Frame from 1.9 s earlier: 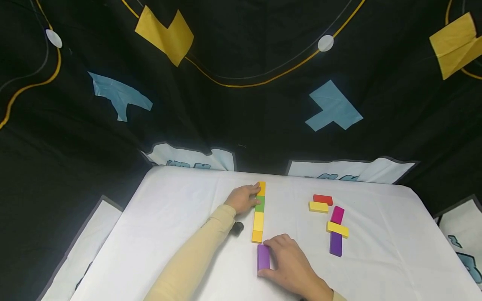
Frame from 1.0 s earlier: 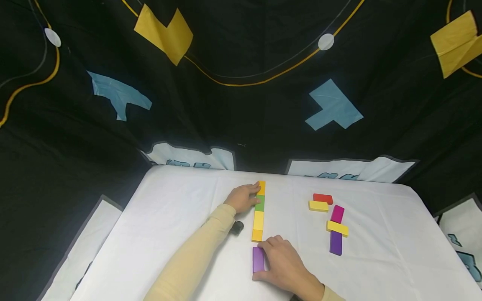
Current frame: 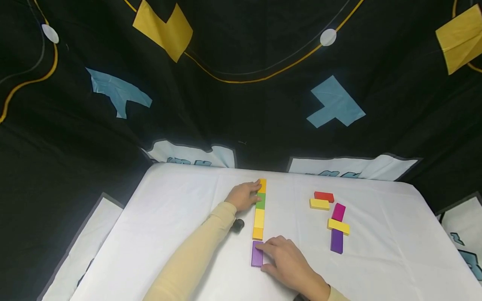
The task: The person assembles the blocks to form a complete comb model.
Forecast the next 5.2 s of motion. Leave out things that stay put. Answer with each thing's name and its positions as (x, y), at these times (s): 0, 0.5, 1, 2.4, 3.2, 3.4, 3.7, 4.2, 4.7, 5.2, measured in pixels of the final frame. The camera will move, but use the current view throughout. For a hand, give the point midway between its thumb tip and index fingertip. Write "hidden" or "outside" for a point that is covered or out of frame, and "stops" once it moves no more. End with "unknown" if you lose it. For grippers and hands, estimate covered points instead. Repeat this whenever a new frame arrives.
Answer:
right hand: (252, 255) (252, 252) (251, 251) (312, 225) (324, 232) (324, 236) (325, 239) stops

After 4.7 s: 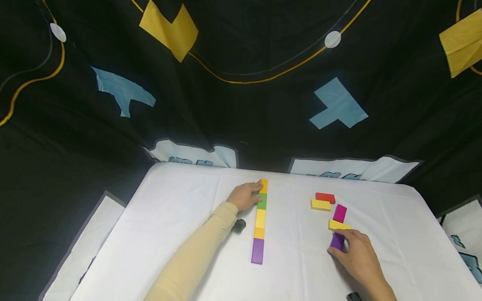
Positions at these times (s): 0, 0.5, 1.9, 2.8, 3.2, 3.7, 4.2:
purple block: (337, 242) (335, 245) (324, 241) (304, 243) (294, 248) (281, 255) (270, 262)
right hand: (325, 239) (325, 243) (315, 240) (296, 242) (286, 247) (275, 254) (262, 262)

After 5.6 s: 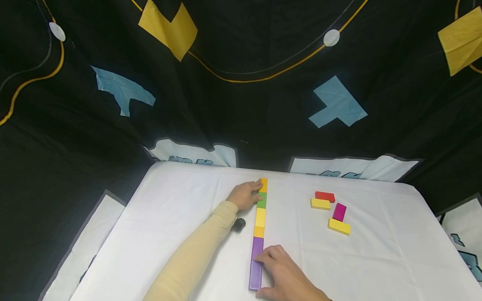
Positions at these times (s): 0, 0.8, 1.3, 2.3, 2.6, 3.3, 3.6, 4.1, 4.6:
right hand: (248, 276) (247, 279) (250, 278) (251, 270) (275, 240) (309, 207) (315, 199) (320, 191) (318, 193)

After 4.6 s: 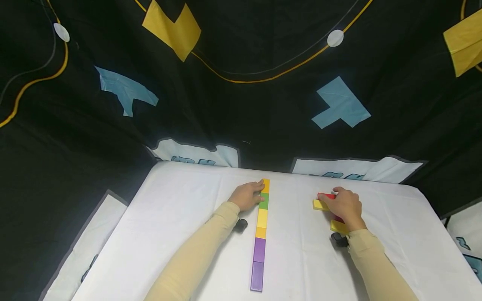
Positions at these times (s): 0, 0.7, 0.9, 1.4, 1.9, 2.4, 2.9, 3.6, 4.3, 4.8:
red block: (327, 196) (325, 194) (325, 194) (320, 190) (308, 187) (296, 186) (286, 185) (280, 183) stops
right hand: (320, 194) (319, 197) (319, 196) (314, 191) (303, 186) (291, 185) (281, 185) (275, 185) stops

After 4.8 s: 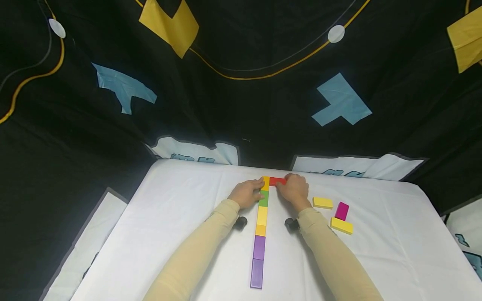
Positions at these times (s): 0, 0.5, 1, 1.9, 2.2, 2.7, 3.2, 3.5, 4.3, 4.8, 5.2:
yellow block: (323, 202) (323, 202) (323, 202) (323, 202) (323, 202) (323, 202) (323, 202) (322, 201) (314, 195) (304, 193) (296, 193)
right hand: (275, 181) (277, 179) (296, 173) (318, 187) (320, 192) (319, 200) (316, 201) (316, 200) (307, 194) (297, 192) (289, 192)

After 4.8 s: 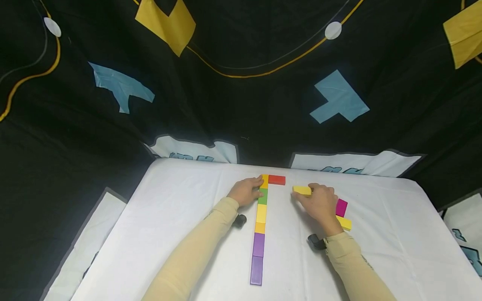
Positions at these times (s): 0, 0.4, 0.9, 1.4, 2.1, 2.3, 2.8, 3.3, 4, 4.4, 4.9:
yellow block: (302, 191) (294, 191) (285, 191) (279, 192) stops
right hand: (295, 190) (287, 190) (279, 190) (272, 192) (277, 192) (276, 192) (276, 192) (279, 191) (311, 187) (326, 190) (335, 199)

